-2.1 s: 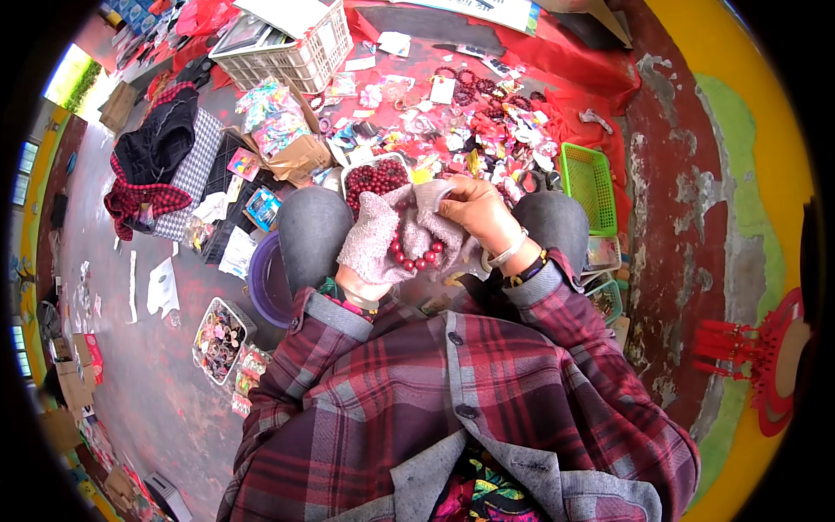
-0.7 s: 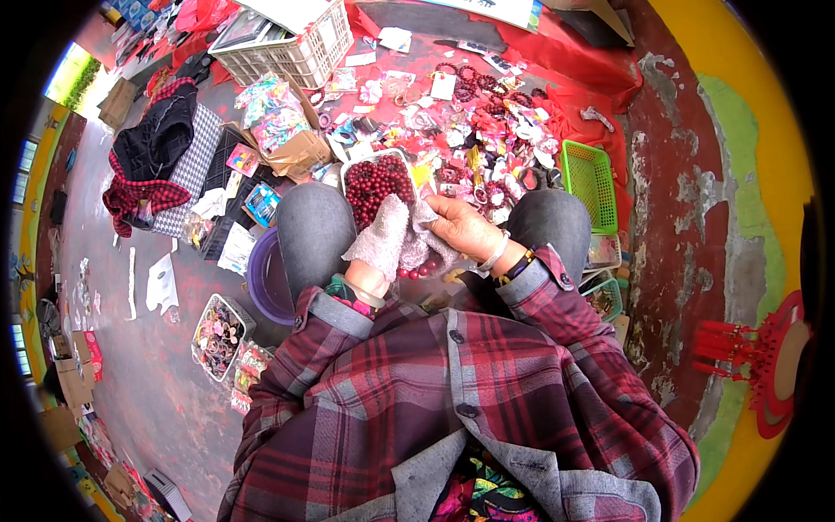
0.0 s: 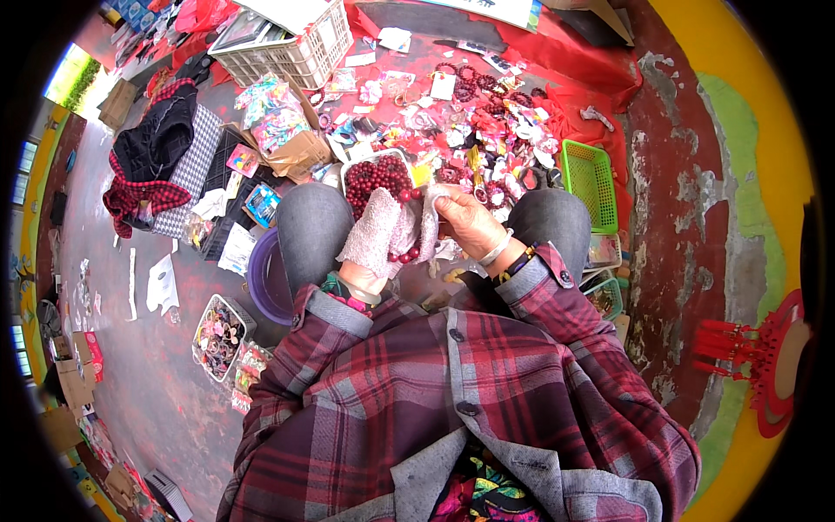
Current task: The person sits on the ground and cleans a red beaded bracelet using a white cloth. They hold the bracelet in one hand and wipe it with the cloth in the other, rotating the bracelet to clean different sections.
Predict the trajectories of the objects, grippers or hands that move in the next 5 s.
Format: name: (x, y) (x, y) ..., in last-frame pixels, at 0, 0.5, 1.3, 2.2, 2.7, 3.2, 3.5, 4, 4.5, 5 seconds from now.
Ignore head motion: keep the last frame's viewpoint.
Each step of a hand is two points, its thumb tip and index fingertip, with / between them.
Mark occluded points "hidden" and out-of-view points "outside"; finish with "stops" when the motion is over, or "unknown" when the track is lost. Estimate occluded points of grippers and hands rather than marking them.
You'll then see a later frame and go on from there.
red beaded bracelet: (410, 232) (417, 231) (391, 219) (401, 270) (422, 250) (422, 240) (435, 226) (437, 262) (417, 247) (415, 235)
pinkish-white cloth: (391, 232) (388, 234) (387, 223) (389, 240) (402, 231) (401, 239) (413, 222) (408, 238) (411, 241) (419, 237)
left hand: (384, 195)/(405, 198) (369, 185)/(410, 187) (378, 201)/(378, 184) (393, 215)/(404, 218) (408, 198)/(437, 195) (373, 200)/(413, 184) (370, 213)/(404, 197) (362, 222)/(383, 193) (373, 214)/(412, 198) (394, 221)/(421, 198)
right hand: (433, 197)/(418, 197) (437, 191)/(425, 193) (454, 172)/(420, 176) (415, 234)/(403, 234) (436, 210)/(427, 209) (446, 199)/(431, 192) (464, 185)/(446, 183) (465, 196)/(435, 182) (452, 191)/(433, 184) (454, 190)/(437, 181)

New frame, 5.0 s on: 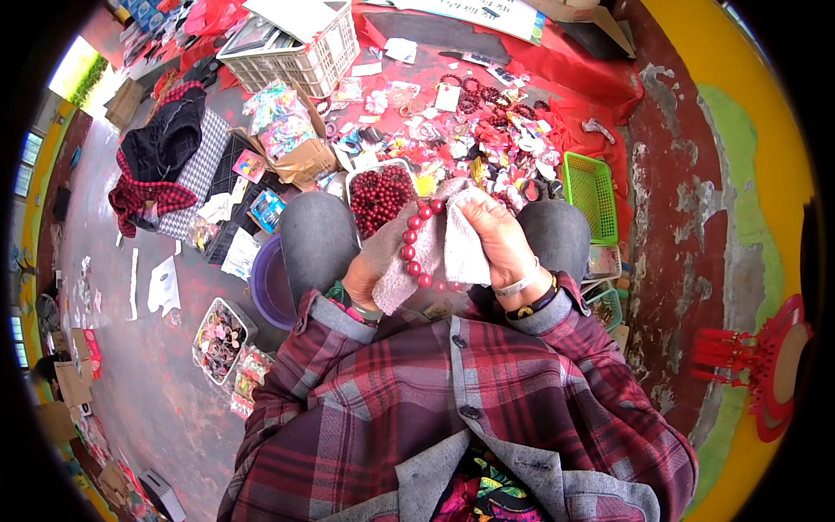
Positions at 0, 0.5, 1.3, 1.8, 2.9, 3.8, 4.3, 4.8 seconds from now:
left hand: (400, 229)/(426, 207) (371, 227)/(406, 199) (380, 219)/(418, 195) (370, 250)/(418, 201) (407, 237)/(417, 219) (402, 226)/(416, 208) (419, 235)/(431, 217) (408, 224)/(416, 214)
right hand: (459, 200)/(443, 191) (454, 203)/(437, 186) (462, 192)/(451, 177) (457, 199)/(444, 183) (436, 220)/(419, 212) (433, 229)/(421, 208) (461, 204)/(438, 209) (437, 222)/(425, 200)

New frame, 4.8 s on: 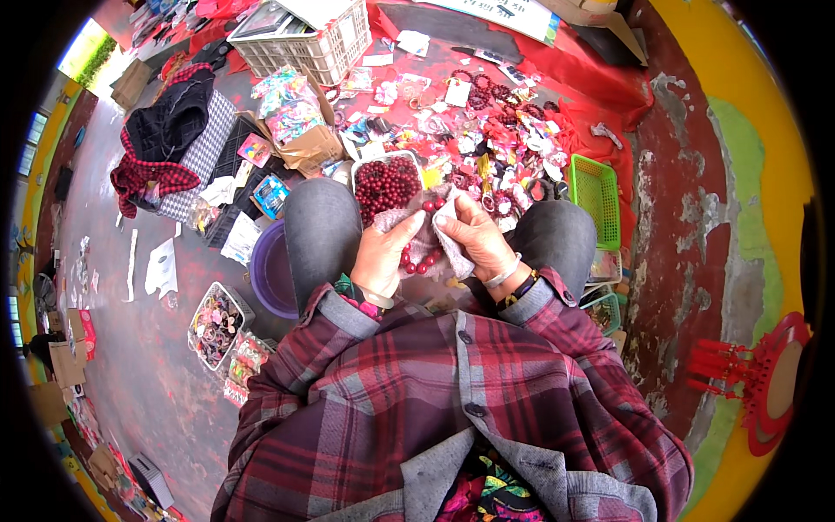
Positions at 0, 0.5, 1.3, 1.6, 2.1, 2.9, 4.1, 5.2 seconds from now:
red beaded bracelet: (423, 243) (427, 238) (429, 261) (445, 252) (411, 250) (403, 209) (423, 223) (430, 241)
pinkish-white cloth: (425, 231) (431, 238) (429, 254) (445, 244) (430, 235) (436, 199) (426, 226) (433, 235)
left hand: (416, 215)/(424, 205) (412, 208)/(430, 208) (400, 212)/(433, 216) (421, 197)/(457, 203) (408, 217)/(400, 209) (424, 227)/(438, 215) (404, 177)/(458, 180) (412, 196)/(451, 194)
right hand: (446, 214)/(435, 192) (449, 207)/(434, 214) (428, 217)/(406, 223) (435, 239)/(410, 236) (443, 212)/(415, 208) (455, 181)/(434, 156) (450, 192)/(439, 188) (441, 207)/(438, 200)

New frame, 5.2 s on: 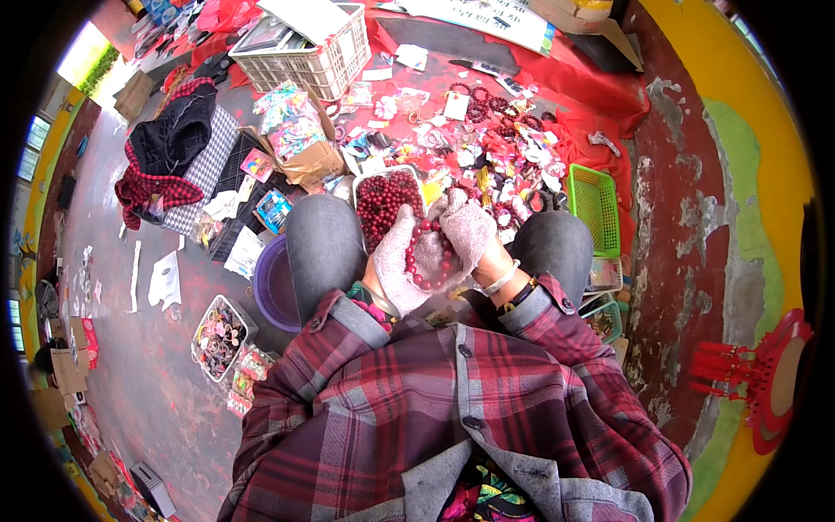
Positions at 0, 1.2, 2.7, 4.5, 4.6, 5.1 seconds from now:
red beaded bracelet: (429, 254) (422, 257) (426, 246) (405, 217) (411, 219) (433, 241)
pinkish-white cloth: (432, 249) (425, 253) (427, 245) (424, 234) (426, 233) (423, 240)
left hand: (410, 211)/(449, 208) (402, 217)/(440, 211) (405, 209)/(444, 207) (375, 194)/(411, 186) (378, 196)/(412, 187) (407, 216)/(433, 208)
right hand: (440, 221)/(437, 214) (439, 227)/(436, 219) (456, 212)/(444, 206) (481, 199)/(451, 192) (481, 200)/(453, 190) (465, 207)/(440, 199)

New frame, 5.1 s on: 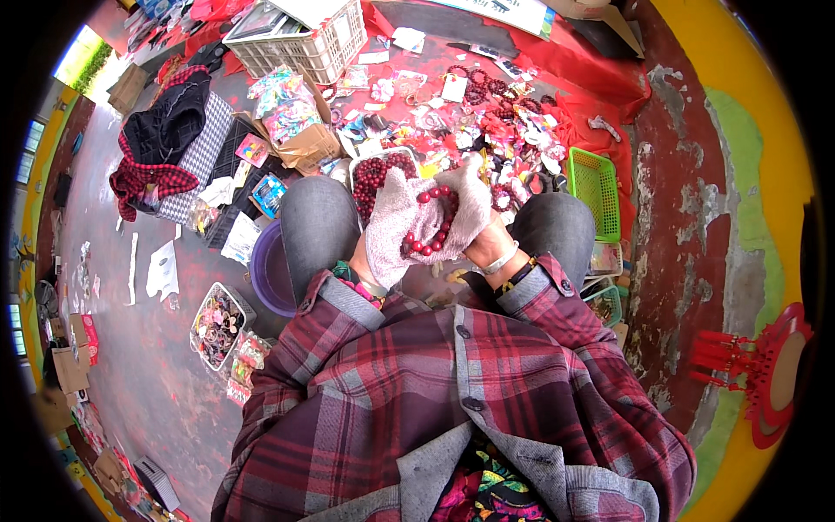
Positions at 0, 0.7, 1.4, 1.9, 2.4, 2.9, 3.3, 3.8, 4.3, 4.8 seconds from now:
red beaded bracelet: (432, 222) (435, 223) (414, 236) (419, 228) (445, 255) (406, 211) (435, 224) (426, 249) (438, 220) (430, 253)
pinkish-white cloth: (421, 221) (412, 225) (405, 227) (400, 227) (426, 231) (392, 225) (413, 227) (415, 226) (414, 231) (411, 236)
left hand: (404, 196)/(431, 188) (403, 189)/(435, 192) (388, 197)/(414, 191) (392, 184)/(425, 183) (428, 223)/(445, 226) (375, 184)/(408, 176) (402, 191)/(430, 183) (408, 197)/(433, 209) (410, 195)/(441, 189) (407, 207)/(430, 209)
right hand: (464, 187)/(439, 179) (452, 200)/(442, 181) (441, 211)/(419, 205) (444, 204)/(428, 192) (452, 197)/(434, 201) (439, 204)/(424, 188) (447, 198)/(439, 191) (444, 196)/(424, 195) (461, 195)/(452, 179) (432, 213)/(423, 207)

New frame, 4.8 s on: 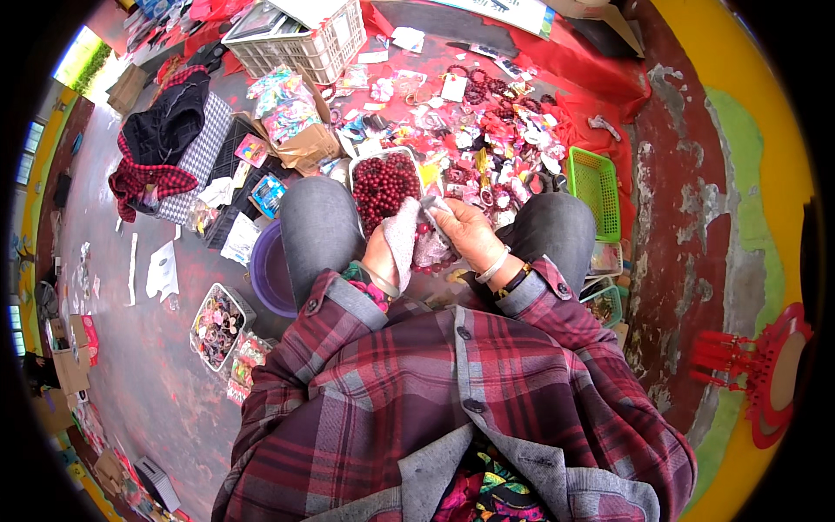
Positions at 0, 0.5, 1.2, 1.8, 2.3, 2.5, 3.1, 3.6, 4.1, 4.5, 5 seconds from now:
red beaded bracelet: (431, 253) (434, 224) (428, 249) (433, 227) (428, 250) (429, 251) (428, 246) (429, 232) (434, 234) (425, 247) (431, 227)
right hand: (432, 213)/(423, 207) (456, 191)/(440, 182) (427, 217)/(428, 213) (450, 195)/(449, 199) (434, 224)/(426, 219) (437, 216)/(434, 219) (429, 223)/(426, 226) (439, 207)/(434, 212) (446, 201)/(441, 209) (433, 212)/(429, 221) (449, 194)/(444, 205)

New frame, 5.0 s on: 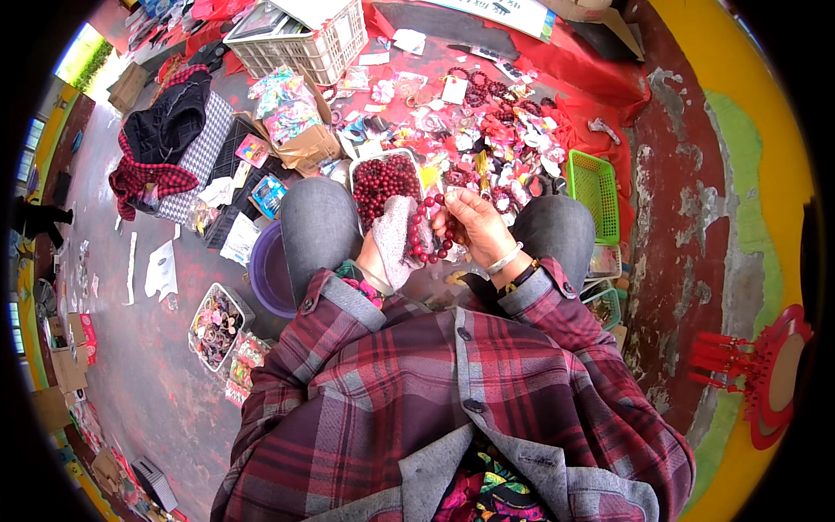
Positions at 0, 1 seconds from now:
red beaded bracelet: (432, 228) (444, 212)
left hand: (407, 200)/(434, 215) (398, 186)/(435, 188)
right hand: (451, 196)/(445, 207) (462, 188)/(457, 195)

